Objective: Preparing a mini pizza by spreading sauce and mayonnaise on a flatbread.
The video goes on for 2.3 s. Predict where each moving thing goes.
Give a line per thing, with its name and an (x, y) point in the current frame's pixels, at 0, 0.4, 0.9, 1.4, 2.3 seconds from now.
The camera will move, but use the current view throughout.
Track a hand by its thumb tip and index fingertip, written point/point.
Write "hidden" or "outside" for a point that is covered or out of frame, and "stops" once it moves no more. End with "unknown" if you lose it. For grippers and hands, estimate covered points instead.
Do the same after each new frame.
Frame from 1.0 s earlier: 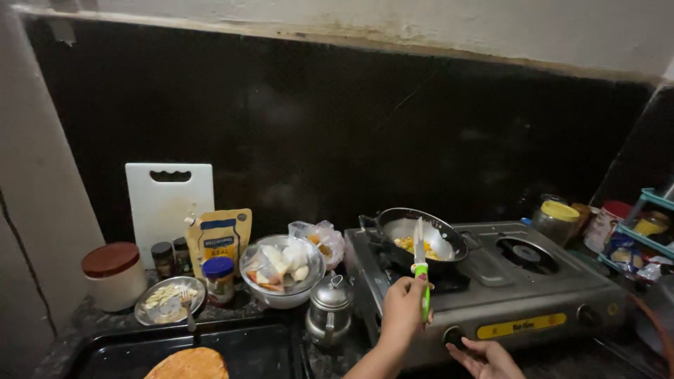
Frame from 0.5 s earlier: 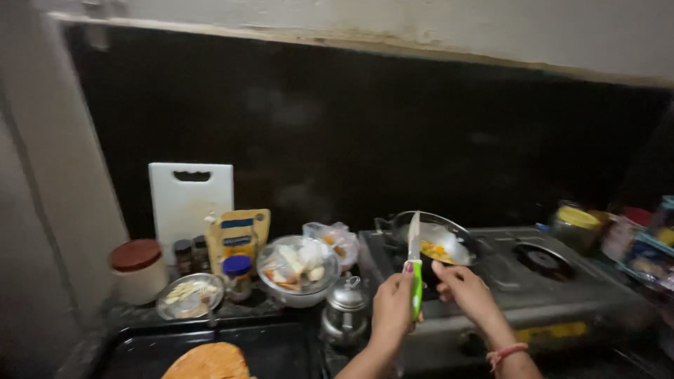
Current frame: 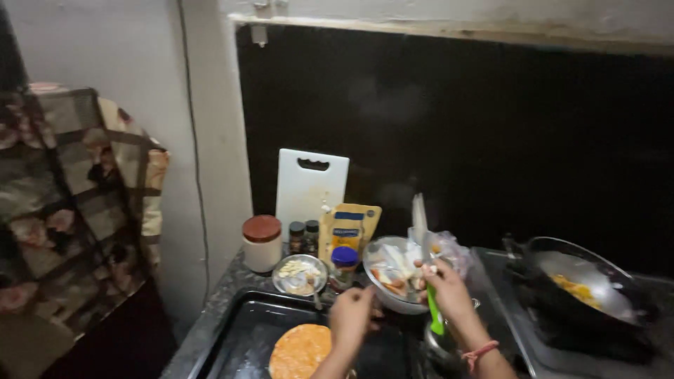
knife with green handle: (428, 265) (355, 290) (424, 274) (396, 284) (345, 301)
left hand: (371, 286)/(375, 303) (322, 298)/(325, 304) (371, 271)/(374, 277) (320, 287)/(322, 298) (314, 291)/(316, 293)
right hand: (424, 269)/(416, 266) (346, 293)/(347, 291) (420, 276)/(414, 269) (390, 295)/(394, 274) (344, 311)/(344, 297)

